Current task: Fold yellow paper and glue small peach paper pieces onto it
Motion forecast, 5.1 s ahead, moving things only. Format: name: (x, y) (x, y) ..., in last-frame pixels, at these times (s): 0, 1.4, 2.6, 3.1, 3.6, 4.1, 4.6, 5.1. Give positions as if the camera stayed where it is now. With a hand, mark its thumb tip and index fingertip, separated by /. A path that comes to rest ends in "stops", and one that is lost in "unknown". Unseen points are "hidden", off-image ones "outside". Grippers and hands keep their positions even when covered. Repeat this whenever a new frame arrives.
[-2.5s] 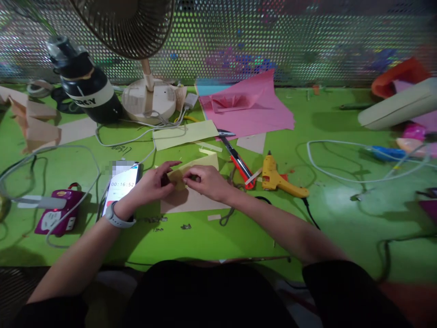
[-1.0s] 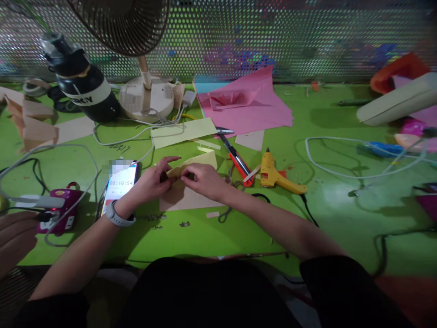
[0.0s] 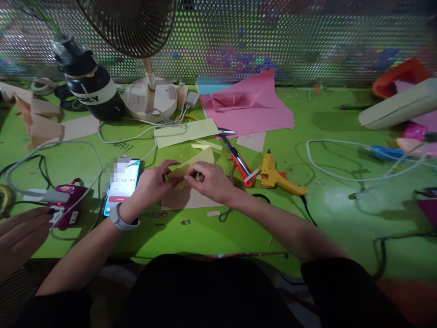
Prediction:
yellow paper glasses: (190, 164) (195, 168) (189, 159) (187, 153) stops
left hand: (181, 180)/(179, 166) (188, 188)/(183, 165) (166, 173)/(167, 144) (179, 186)/(181, 176) (185, 200)/(190, 193) stops
right hand: (184, 177)/(188, 181) (218, 204)/(219, 207) (221, 187)/(215, 177) (214, 197)/(206, 189) (216, 202)/(207, 192) (305, 152)/(288, 148) (287, 153)/(273, 151) (288, 154)/(276, 150)

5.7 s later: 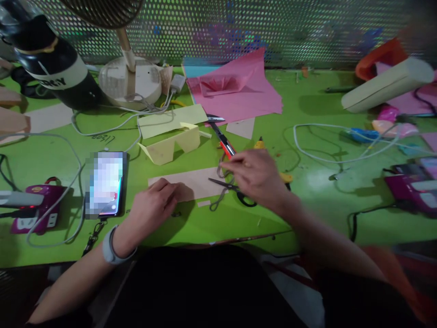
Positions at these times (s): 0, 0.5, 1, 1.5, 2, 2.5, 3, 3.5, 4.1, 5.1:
yellow hot glue gun: (261, 149) (261, 149) (261, 149) (261, 149) (261, 149) (261, 149) (261, 149) (261, 149) (261, 149) (274, 152)
small folded peach paper piece: hidden hidden (187, 189) (185, 191) (189, 192) (209, 277) (204, 286) (205, 260) (202, 210) (198, 183)
left hand: (175, 195)/(177, 189) (174, 197)/(177, 191) (185, 193)/(187, 190) (182, 192)/(184, 194) (189, 199)/(190, 200) (197, 286)/(213, 288) (192, 297)/(208, 296) (196, 268)/(208, 267) (203, 214)/(200, 217) (198, 187)/(198, 189)
right hand: (235, 166)/(223, 166) (198, 188)/(188, 185) (204, 190)/(187, 186) (206, 190)/(191, 186) (255, 178)/(243, 166) (155, 225)/(134, 220) (128, 235)/(108, 228) (205, 208)/(189, 199) (275, 168)/(265, 161) (275, 160)/(287, 133)

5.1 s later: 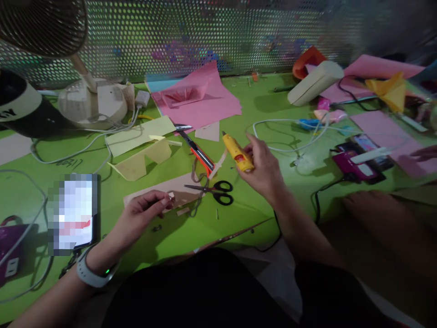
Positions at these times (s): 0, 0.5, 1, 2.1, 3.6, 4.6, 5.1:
yellow hot glue gun: (238, 154) (230, 168) (276, 141) (198, 187) (195, 203) (223, 179) (230, 166)
small folded peach paper piece: (171, 196) (219, 191) (229, 152) (166, 189) stops
thin peach paper strip: (218, 165) (216, 176) (229, 136) (215, 153) stops
left hand: (171, 200)/(173, 202) (221, 195)/(220, 199) (226, 154)/(225, 157) (165, 192)/(167, 193) (162, 193)/(165, 191) (164, 193)/(167, 193) (166, 190)/(168, 190)
right hand: (240, 161)/(244, 136) (239, 167)/(230, 145) (267, 149)/(290, 117) (190, 200)/(187, 171) (195, 213)/(186, 183) (212, 188)/(220, 151) (230, 176)/(232, 154)

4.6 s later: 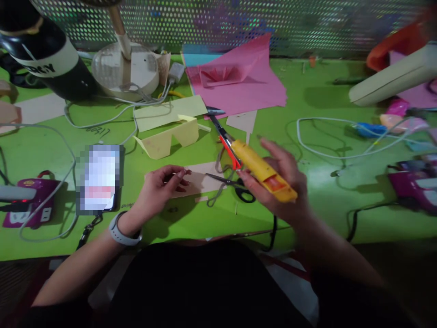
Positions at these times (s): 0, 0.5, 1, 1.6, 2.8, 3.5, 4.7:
yellow paper glasses: (171, 138) (171, 138) (171, 138) (171, 138) (171, 138) (171, 135) (180, 146)
yellow hot glue gun: (259, 169) (261, 158) (267, 162) stops
small folded peach paper piece: (187, 170) (189, 169) (197, 182) (201, 186) (211, 163) (197, 135) (198, 140)
left hand: (187, 174)/(187, 175) (190, 171)/(190, 172) (196, 185)/(197, 187) (199, 189)/(199, 191) (186, 179)/(190, 176) (175, 144)/(180, 135) (179, 150)/(191, 144)
right hand: (241, 178)/(260, 138) (258, 169)/(264, 145) (218, 185)/(204, 185) (216, 189)/(205, 189) (215, 166)/(210, 165) (195, 140)/(199, 136) (197, 146)/(198, 141)

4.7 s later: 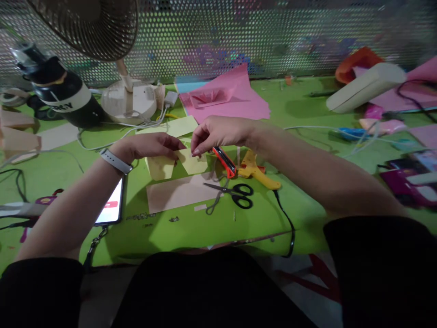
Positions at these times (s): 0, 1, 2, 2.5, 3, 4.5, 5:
yellow hot glue gun: (254, 169) (254, 169) (254, 169) (254, 169) (254, 169) (253, 164) (290, 133)
left hand: (177, 163)/(187, 158) (180, 165)/(188, 161) (181, 166)/(189, 162) (182, 167)/(188, 163) (181, 168)/(187, 165) (179, 154)/(177, 134) (189, 212)/(199, 192)
right hand: (192, 159)/(192, 155) (193, 163)/(193, 157) (193, 161)/(194, 159) (193, 160)/(193, 158) (190, 162)/(192, 151) (248, 167)/(246, 157) (280, 155)/(274, 144)

